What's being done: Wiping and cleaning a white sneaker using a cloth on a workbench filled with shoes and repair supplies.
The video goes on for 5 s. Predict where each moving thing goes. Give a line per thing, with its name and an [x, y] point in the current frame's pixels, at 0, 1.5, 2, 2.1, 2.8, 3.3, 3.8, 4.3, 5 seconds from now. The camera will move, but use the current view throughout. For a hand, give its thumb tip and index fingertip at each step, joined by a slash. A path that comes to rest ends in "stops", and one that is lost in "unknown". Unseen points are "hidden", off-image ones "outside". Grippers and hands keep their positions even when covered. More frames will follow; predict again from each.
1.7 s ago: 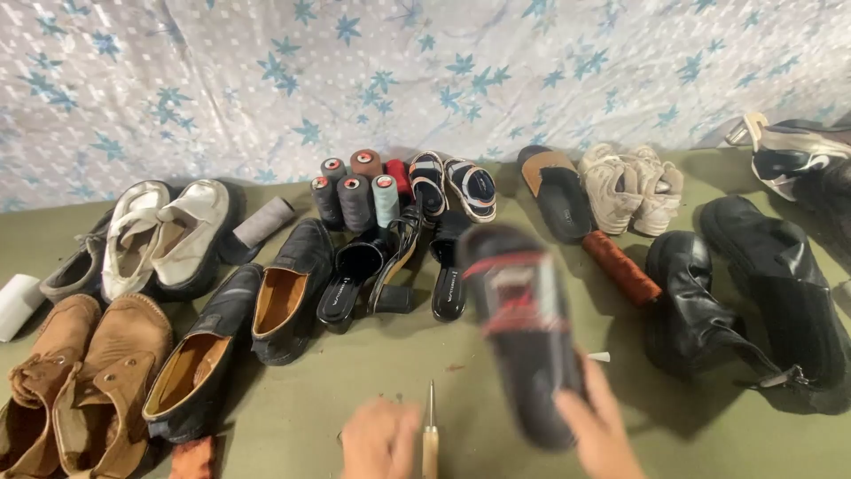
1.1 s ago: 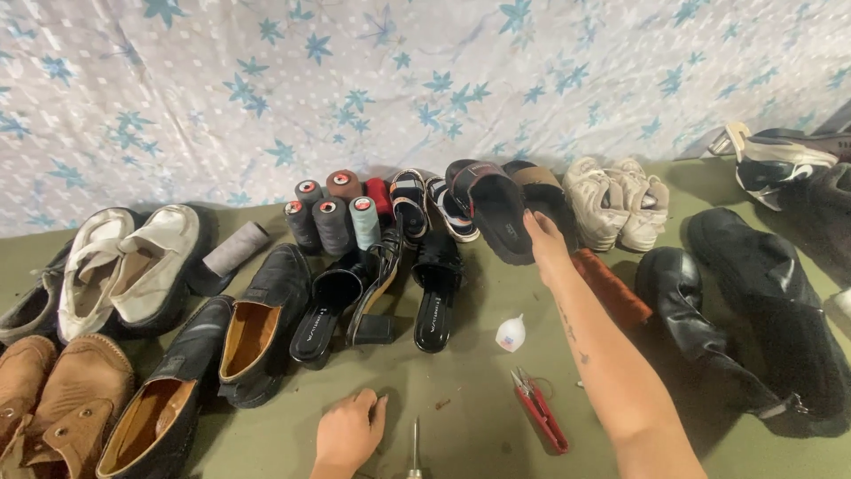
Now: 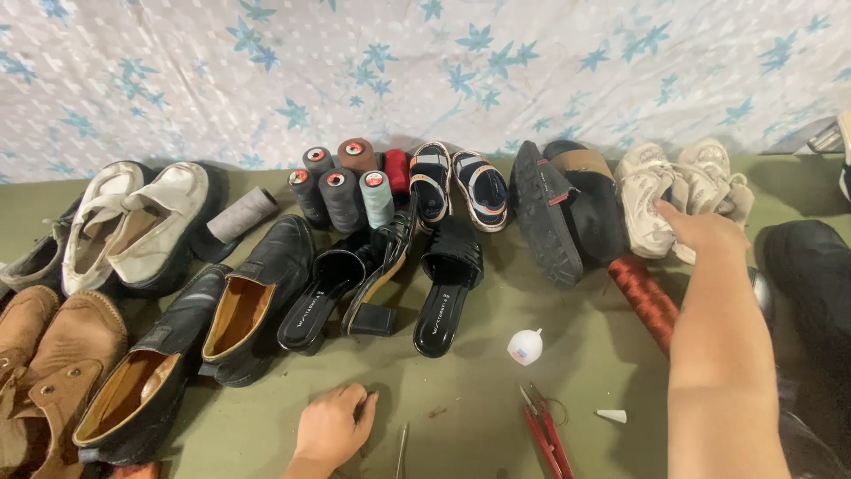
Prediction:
white lace-up sneaker: [713, 189] [700, 226] [581, 279] [559, 289] [423, 350] [313, 443] [327, 436] stops
white lace-up sneaker: [649, 198] [655, 226] [546, 301] [525, 315] [378, 416] outside outside stops
tan suede lace-up shoe: [60, 386] [60, 386] [60, 386] [60, 386] [60, 386] [60, 386] [60, 386] [60, 386] [31, 442]
left hand: [370, 399]/[353, 416] [372, 396]/[356, 414] [372, 388]/[359, 401] [370, 384]/[359, 397] outside outside outside outside outside
right hand: [655, 198]/[710, 227] [645, 233]/[694, 226] unknown

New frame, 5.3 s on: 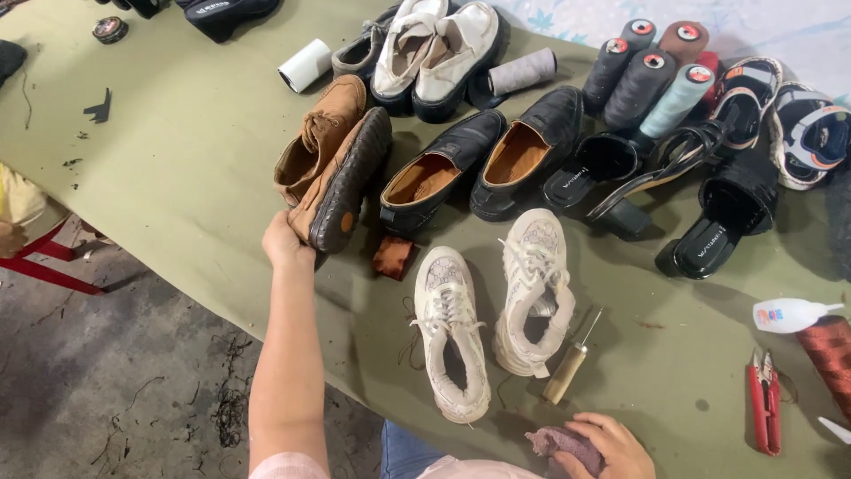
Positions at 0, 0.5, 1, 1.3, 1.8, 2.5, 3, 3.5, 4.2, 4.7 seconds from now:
white lace-up sneaker: [535, 293] [535, 293] [535, 293] [535, 293] [535, 293] [522, 296] [557, 367] [545, 357] [553, 358] [547, 320]
tan suede lace-up shoe: [318, 137] [318, 136] [264, 145] [294, 144] [295, 157] stops
mauve cleaning cloth: [564, 447] [558, 443] [560, 437] [602, 437] [592, 372] [603, 383] [648, 408] [583, 368] [596, 359] [602, 293]
left hand: [294, 214]/[294, 213] [295, 185]/[281, 195] [228, 164]/[237, 169] [263, 160]/[247, 177] [496, 320]/[512, 327] [503, 373]/[508, 365] [521, 400]/[536, 414] [514, 386]/[528, 398] [531, 389]/[528, 398] [532, 356]/[557, 362]
right hand: [557, 453]/[566, 424] [559, 451]/[567, 422] [562, 444]/[569, 421] [607, 428]/[601, 439] [566, 403]/[584, 364] [578, 404]/[583, 373] [637, 398]/[640, 356] [561, 398]/[552, 358] [571, 397]/[571, 357] [581, 316]/[585, 280]

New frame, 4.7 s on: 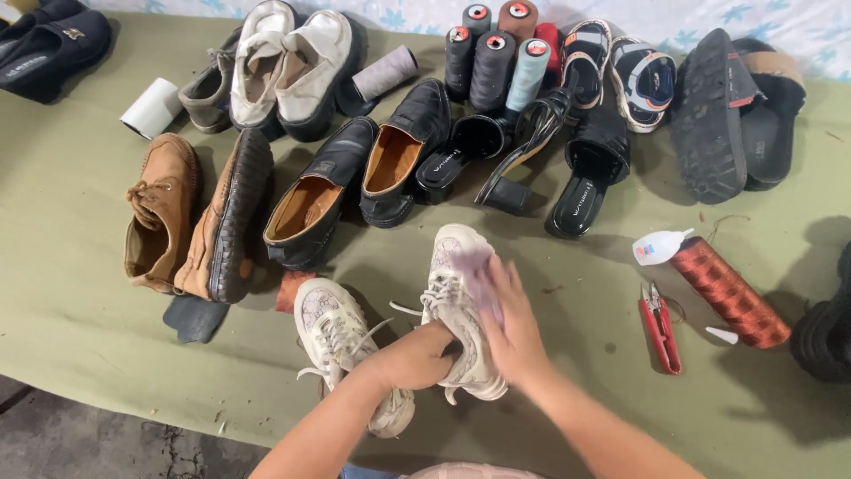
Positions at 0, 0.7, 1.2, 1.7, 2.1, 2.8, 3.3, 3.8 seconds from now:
mauve cleaning cloth: [479, 283] [457, 357] [472, 319] [496, 259] [481, 305] [492, 299] [486, 301] [502, 269]
left hand: [451, 354]/[477, 351] [443, 345]/[452, 349] [447, 311]/[424, 345] [458, 323]/[426, 348] [473, 345]/[443, 348] [475, 359]/[440, 351] [476, 356]/[445, 346] [481, 346]/[430, 337]
right hand: [484, 302]/[483, 265] [458, 394]/[460, 337] [470, 327]/[457, 291] [500, 265]/[498, 239] [477, 314]/[474, 284] [485, 309]/[480, 280] [477, 316]/[470, 286] [469, 220]/[459, 226]

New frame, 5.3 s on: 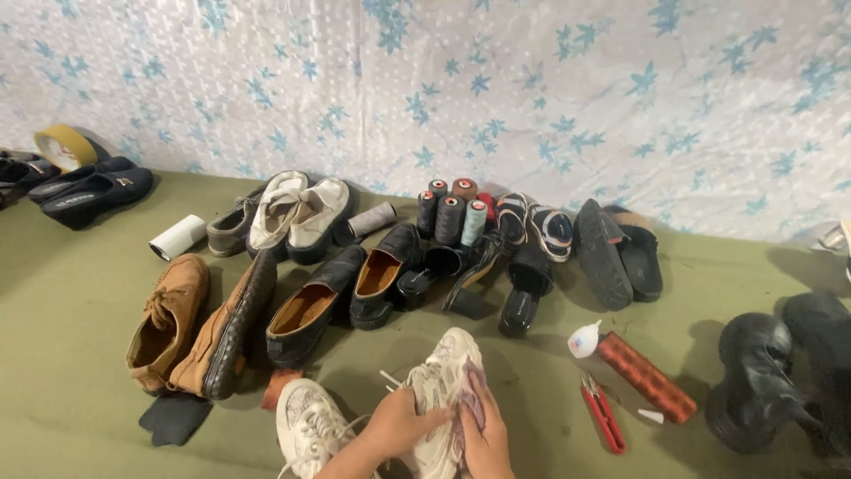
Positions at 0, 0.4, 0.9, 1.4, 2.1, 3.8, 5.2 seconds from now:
white lace-up sneaker: [441, 403] [433, 393] [441, 398] [430, 398] [439, 402] [426, 397] [427, 388]
mauve cleaning cloth: [471, 397] [474, 385] [456, 383] [451, 387] [461, 399] hidden [450, 376]
left hand: [451, 413]/[419, 423] [447, 419]/[430, 424] [447, 417]/[415, 424] [434, 411]/[437, 404] [446, 419]/[444, 429] [452, 445]/[425, 445] [438, 445]/[441, 443]
right hand: [464, 402]/[471, 372] [443, 343]/[433, 337] [448, 374]/[438, 358] [442, 370]/[431, 367] [451, 374]/[442, 355] [424, 334]/[420, 323] [441, 387]/[440, 357]

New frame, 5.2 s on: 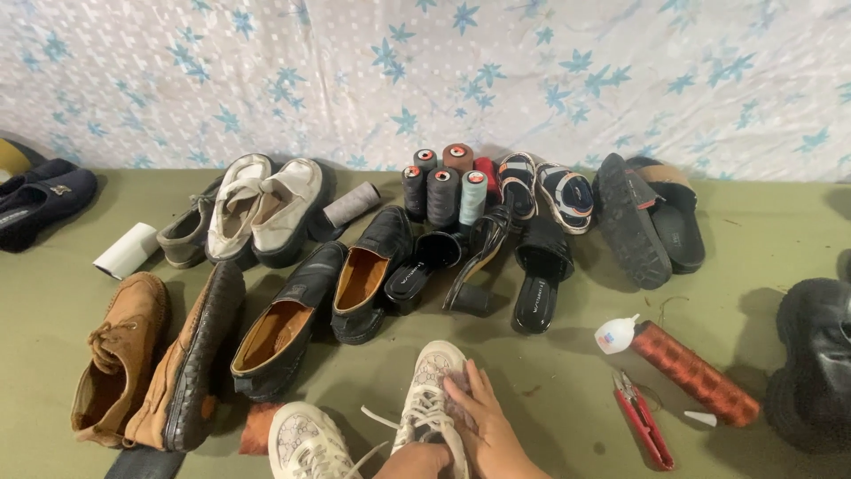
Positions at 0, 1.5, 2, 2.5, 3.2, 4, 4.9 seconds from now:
white lace-up sneaker: [433, 410] hidden hidden [455, 402] [446, 373] [441, 353] [450, 354]
mauve cleaning cloth: [459, 399] [451, 378] [453, 346] [492, 355] [523, 400] [531, 399] [531, 400]
right hand: [449, 415]/[445, 376] [441, 383]/[432, 352] [426, 319]/[428, 331] [463, 360]/[478, 334] [495, 363]/[509, 333] [501, 362]/[509, 336] [502, 367]/[511, 348]

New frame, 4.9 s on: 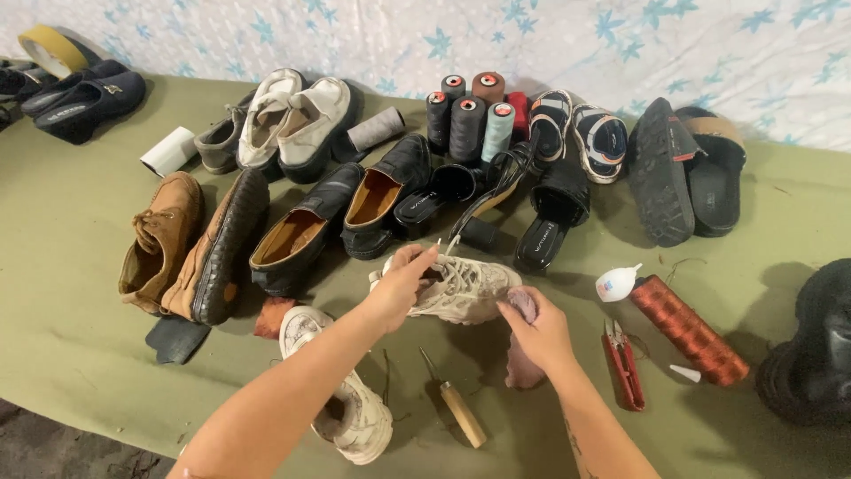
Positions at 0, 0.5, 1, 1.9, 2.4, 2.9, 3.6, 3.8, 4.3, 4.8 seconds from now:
white lace-up sneaker: [449, 287] [450, 298] [435, 282] [438, 321] [438, 321] [445, 327] [442, 320] [434, 336] [432, 317] [429, 326]
mauve cleaning cloth: [523, 342] [526, 345] [525, 341] [493, 291] [444, 325] [459, 262] [408, 385] [447, 265] [443, 314] [434, 254]
left hand: [439, 247]/[419, 247] [459, 282]/[440, 282] [429, 278]/[402, 289] [441, 279]/[432, 257] [433, 279]/[433, 267] [443, 286]/[445, 269] [442, 283]/[438, 273] [435, 281]/[441, 270] [436, 269]/[442, 267] [423, 260]/[431, 253]
right hand: [499, 307]/[513, 292] [501, 309]/[514, 301] [509, 303]/[522, 292] [486, 289]/[473, 269] [444, 339]/[428, 318] [464, 270]/[462, 242] [424, 388]/[406, 363] [440, 281]/[442, 247] [436, 325]/[445, 285] [432, 257]/[434, 242]

